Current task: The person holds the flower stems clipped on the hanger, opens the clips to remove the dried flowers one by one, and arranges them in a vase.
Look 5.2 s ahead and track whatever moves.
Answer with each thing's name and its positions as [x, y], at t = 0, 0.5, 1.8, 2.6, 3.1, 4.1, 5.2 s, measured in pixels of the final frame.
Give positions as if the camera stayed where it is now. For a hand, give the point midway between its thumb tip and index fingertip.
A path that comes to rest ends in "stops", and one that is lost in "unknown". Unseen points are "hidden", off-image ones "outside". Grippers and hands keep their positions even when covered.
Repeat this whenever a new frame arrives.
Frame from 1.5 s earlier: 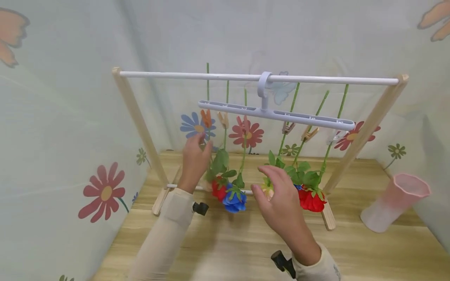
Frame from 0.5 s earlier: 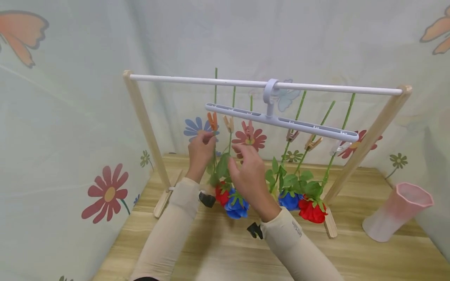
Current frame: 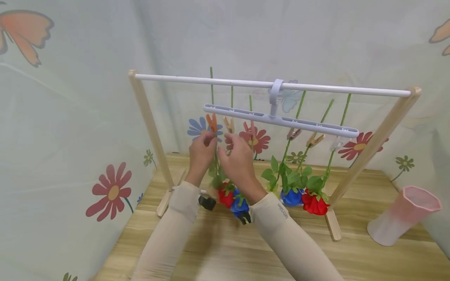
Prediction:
peach rose with long stem: [216, 156] [216, 167] [214, 173] [213, 173] [204, 177] [178, 173] [236, 152]
left hand: [212, 138] [210, 143] [210, 146] [207, 148] [199, 163] unknown
right hand: [218, 140] [206, 128] [208, 126] [206, 126] [205, 126] [220, 160] [269, 157]

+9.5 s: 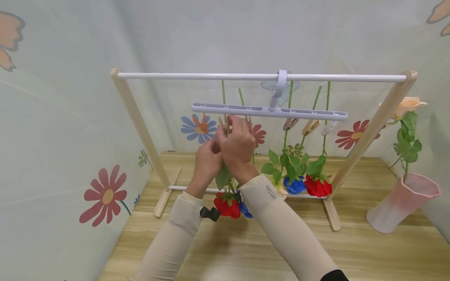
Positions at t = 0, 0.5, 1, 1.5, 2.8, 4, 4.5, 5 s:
red rose with long stem: [226, 170] [226, 175] [210, 180] [190, 175] [195, 183] [256, 160] [257, 162] hidden
left hand: [222, 148] [222, 150] [213, 161] [190, 176] [210, 179] [244, 169] unknown
right hand: [222, 123] [221, 124] [219, 123] [220, 129] [225, 175] [276, 162] [280, 163] unknown

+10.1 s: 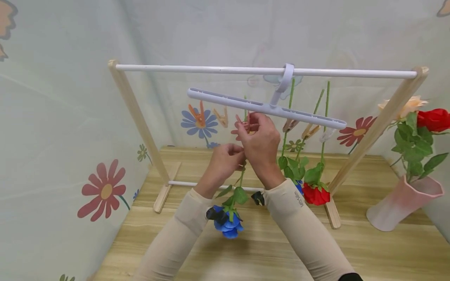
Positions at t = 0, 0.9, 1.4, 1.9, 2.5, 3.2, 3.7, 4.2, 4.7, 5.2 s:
blue rose with long stem: [243, 173] [224, 171] [214, 173] [214, 166] [215, 163] [225, 162] [246, 159] [278, 156] [309, 152] hidden
left hand: [242, 151] [232, 164] [230, 165] [228, 162] [234, 165] [239, 165] [246, 163] [256, 163] [268, 148] unknown
right hand: [239, 120] [239, 123] [241, 131] [237, 155] [237, 164] [242, 163] [263, 155] [296, 154] [335, 156] unknown

